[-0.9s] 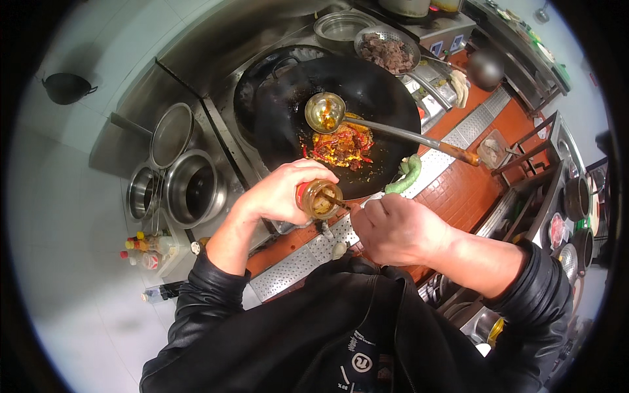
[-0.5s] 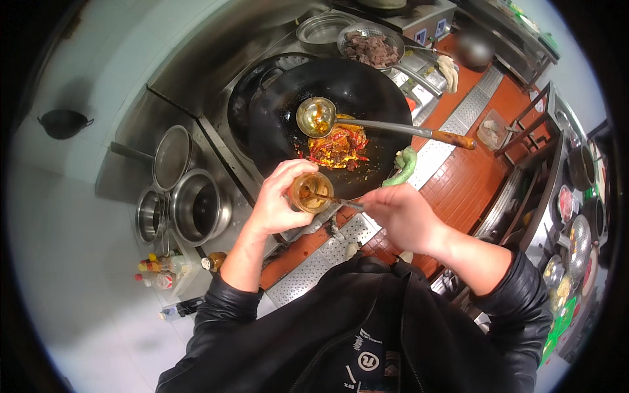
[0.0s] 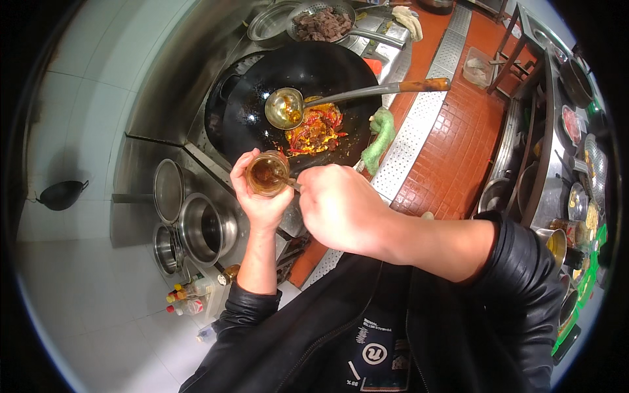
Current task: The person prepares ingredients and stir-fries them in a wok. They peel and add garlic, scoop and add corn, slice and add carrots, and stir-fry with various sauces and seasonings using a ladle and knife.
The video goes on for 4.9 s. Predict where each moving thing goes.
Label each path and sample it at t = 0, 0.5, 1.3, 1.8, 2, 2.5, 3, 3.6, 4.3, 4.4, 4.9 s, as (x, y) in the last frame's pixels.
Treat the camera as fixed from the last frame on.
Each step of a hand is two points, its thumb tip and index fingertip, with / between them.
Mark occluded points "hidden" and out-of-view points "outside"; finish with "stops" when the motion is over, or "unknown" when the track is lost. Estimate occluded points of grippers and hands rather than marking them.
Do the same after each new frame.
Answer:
glass sauce jar: (268, 174) (272, 176) (275, 190) (287, 188) (282, 190) (287, 224) (286, 219) (253, 234) (266, 243) (270, 241) (347, 221)
small metal spoon: (289, 182) (290, 174) (308, 194) (309, 198) (300, 185) (309, 210) (326, 210) (318, 113) (338, 152) (336, 142) (384, 133)
left hand: (290, 184)/(250, 157) (297, 184)/(257, 160) (296, 195)/(274, 166) (302, 198)/(286, 164) (301, 204)/(285, 163) (292, 236)/(316, 200) (293, 231)/(315, 195) (286, 240)/(266, 215) (304, 249)/(280, 223) (311, 249)/(288, 220) (362, 238)/(348, 199)
right hand: (310, 195)/(312, 200) (317, 200)/(321, 196) (359, 200)/(352, 202) (347, 211)/(346, 209) (330, 209)/(332, 201) (346, 218)/(349, 208) (382, 215)/(370, 202) (360, 136)/(349, 126) (358, 159)/(356, 152) (362, 162)/(355, 153) (422, 164)/(416, 152)

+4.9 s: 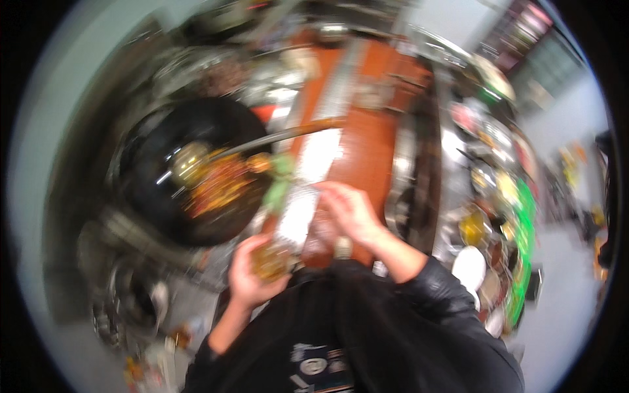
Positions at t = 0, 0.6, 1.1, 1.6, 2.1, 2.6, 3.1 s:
glass sauce jar: (270, 260) (366, 227) (260, 267) (188, 305) stops
long metal ladle with wooden handle: (258, 143) (258, 143) (258, 143) (250, 152) (270, 134) (225, 134) (190, 125)
black wok: (197, 172) (197, 172) (197, 172) (197, 172) (197, 172) (202, 176) (157, 159)
green cloth: (279, 182) (279, 182) (279, 182) (279, 182) (279, 182) (269, 186) (184, 176)
left hand: (286, 274)/(264, 242) (348, 249)/(344, 213) (273, 264)/(248, 263) (194, 297)/(188, 318) (289, 223)/(296, 222) (268, 190)/(265, 181) (184, 170)/(190, 170)
right hand: (324, 195)/(317, 186) (488, 279)/(482, 278) (400, 182)/(397, 163) (313, 135)/(305, 140) (338, 78)/(319, 81) (281, 98)/(260, 97) (226, 90)/(208, 88)

